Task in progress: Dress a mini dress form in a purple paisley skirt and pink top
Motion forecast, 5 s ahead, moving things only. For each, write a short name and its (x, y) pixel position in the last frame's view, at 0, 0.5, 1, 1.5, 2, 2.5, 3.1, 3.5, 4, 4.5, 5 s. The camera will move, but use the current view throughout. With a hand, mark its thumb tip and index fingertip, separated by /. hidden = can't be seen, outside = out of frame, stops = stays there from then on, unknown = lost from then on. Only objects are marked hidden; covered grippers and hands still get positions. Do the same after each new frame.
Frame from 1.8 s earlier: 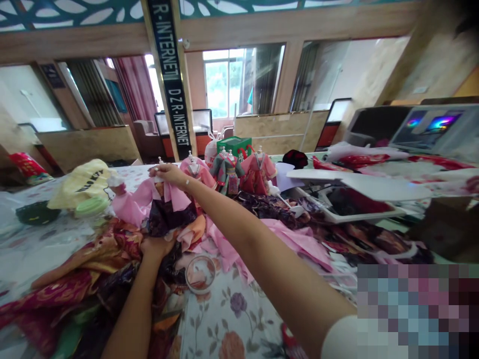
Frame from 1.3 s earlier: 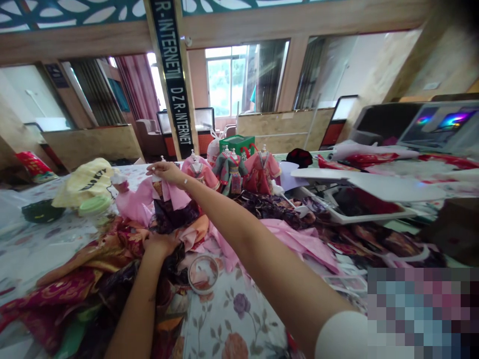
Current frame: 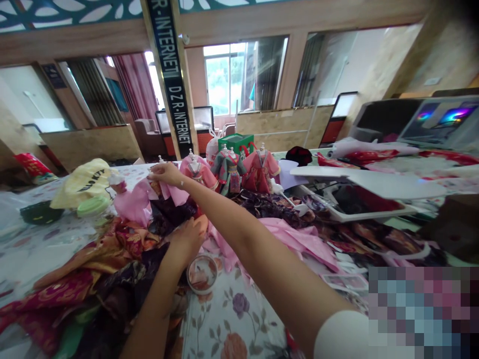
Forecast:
mini dress form with pink top and purple skirt: (157, 202) (159, 202) (165, 201) (164, 202) (164, 202) (162, 204) (159, 201) (157, 204) (158, 215) stops
red-handled scissors: (296, 340) (296, 340) (296, 340) (296, 340) (296, 340) (296, 340) (296, 340) (296, 340) outside (295, 355) outside
right hand: (147, 176)/(150, 172) (173, 200)/(179, 193) (182, 176)/(186, 185) (180, 184)/(183, 186) (164, 177)/(165, 179) (157, 178)/(163, 184) (203, 214)/(197, 212) (317, 306)/(307, 312) outside outside outside

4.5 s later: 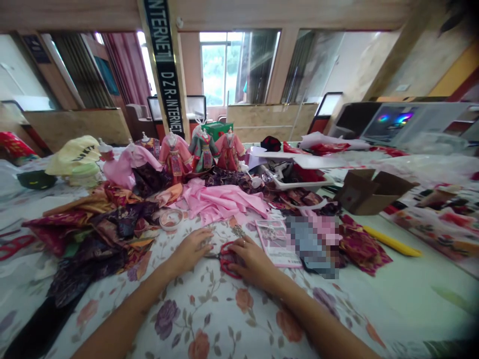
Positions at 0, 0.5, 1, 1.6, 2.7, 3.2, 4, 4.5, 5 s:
large pink fabric piece: (219, 200) (219, 200) (226, 200) (218, 199) (208, 200) (205, 202) (205, 202) (201, 195) (203, 196)
red-handled scissors: (226, 257) (227, 274) stops
left hand: (211, 246)/(215, 235) (218, 222)/(210, 198) (210, 206)/(215, 201) (193, 202)/(193, 196) (191, 194)/(194, 189) (183, 195)/(186, 192) (183, 195)/(186, 189) (184, 177)/(189, 177) (212, 214)/(221, 194)
right hand: (229, 266)/(224, 252) (224, 265)/(224, 268) (224, 258)/(225, 263) (240, 223)/(237, 216) (222, 203)/(221, 198) (235, 230)/(230, 227) (244, 203)/(245, 199) (240, 200)/(240, 202) (223, 202)/(219, 196)

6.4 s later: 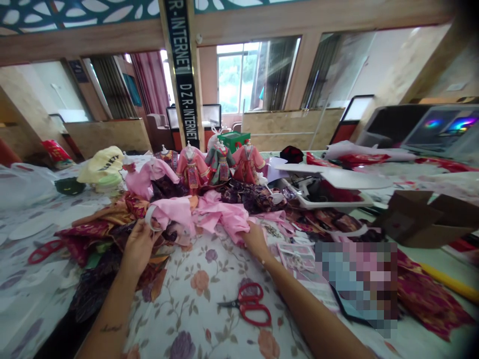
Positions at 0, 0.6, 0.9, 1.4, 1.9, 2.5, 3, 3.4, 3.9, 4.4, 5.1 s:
large pink fabric piece: (204, 215) (224, 236) (228, 237) (229, 240) (229, 241) (223, 237) (221, 240) (223, 232) (218, 249) (204, 244) (218, 240)
roll of tape: (155, 218) (198, 254) (224, 275) (145, 229) (140, 237) stops
left hand: (152, 224)/(151, 223) (201, 266)/(211, 262) (203, 282)/(215, 278) (154, 238)/(155, 234) (203, 263)/(203, 242) (150, 243)/(153, 239) (199, 251)/(207, 235) (166, 215)/(166, 218) (205, 279)/(199, 280) (188, 308)/(192, 300) (206, 267)/(206, 249)
right hand: (242, 227)/(239, 227) (230, 266)/(234, 231) (252, 255)/(242, 245) (234, 264)/(226, 258) (226, 279)/(222, 280) (233, 268)/(233, 262) (238, 262)/(244, 268) (270, 242)/(268, 250) (237, 265)/(241, 273) (249, 211)/(245, 215) (250, 173)/(248, 176)

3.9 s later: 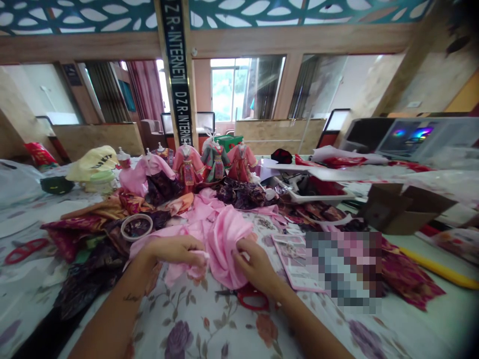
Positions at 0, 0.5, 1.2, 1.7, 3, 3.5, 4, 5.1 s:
large pink fabric piece: (217, 235) (203, 230) (216, 227) (208, 234) (211, 227) (198, 234) (195, 229) (202, 242)
red-handled scissors: (249, 296) (249, 296) (249, 296) (249, 296) (249, 296) (249, 296) (249, 296) (251, 311)
left hand: (205, 261)/(198, 264) (188, 291)/(191, 286) (204, 255)/(203, 239) (213, 268)/(214, 255) (199, 252)/(188, 260) (167, 223)/(181, 222) (153, 220)/(167, 212) (162, 223)/(179, 218)
right hand: (236, 250)/(239, 258) (246, 198)/(242, 203) (246, 160)/(244, 163) (233, 237)/(235, 230) (233, 169)/(230, 164) (218, 280)/(215, 247) (236, 231)/(224, 231) (253, 306)/(250, 289)

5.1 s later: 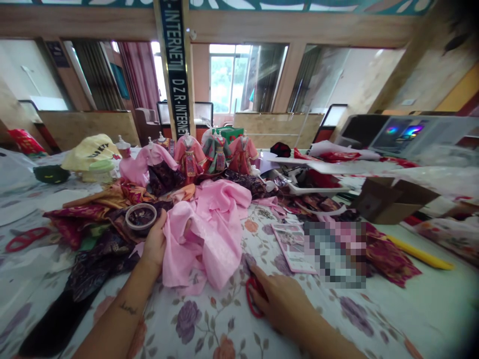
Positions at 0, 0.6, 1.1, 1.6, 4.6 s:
large pink fabric piece: (207, 229) (207, 236) (232, 233) (218, 245) (211, 204)
red-handled scissors: (254, 290) (269, 286) (286, 281) stops
left hand: (169, 211)/(184, 207) (211, 243)/(229, 246) (193, 253)/(191, 248) (208, 262)/(213, 234) (209, 246)/(214, 236)
right hand: (256, 286)/(253, 271) (233, 263)/(223, 233) (271, 232)/(268, 220) (239, 288)/(226, 250) (242, 142)/(237, 140)

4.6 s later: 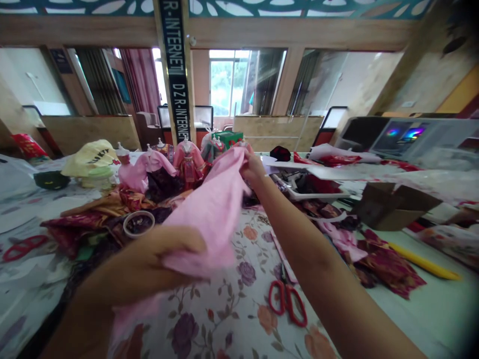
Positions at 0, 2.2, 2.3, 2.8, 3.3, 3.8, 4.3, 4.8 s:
large pink fabric piece: (208, 214) (212, 276) (213, 274) (217, 273) (221, 276) (227, 274) (227, 268) (227, 267)
left hand: (203, 263)/(208, 253) (197, 340)/(203, 320) (198, 329)/(195, 323) (183, 307)/(183, 309) (180, 347)/(182, 354) (201, 313)/(211, 295) outside (199, 243)/(200, 230)
right hand: (240, 149)/(235, 148) (223, 302)/(216, 273) (225, 291)/(222, 260) (237, 269)/(240, 261) (235, 270)/(229, 268) (236, 274)/(228, 245) (240, 263)/(231, 246) (255, 354)/(233, 271)

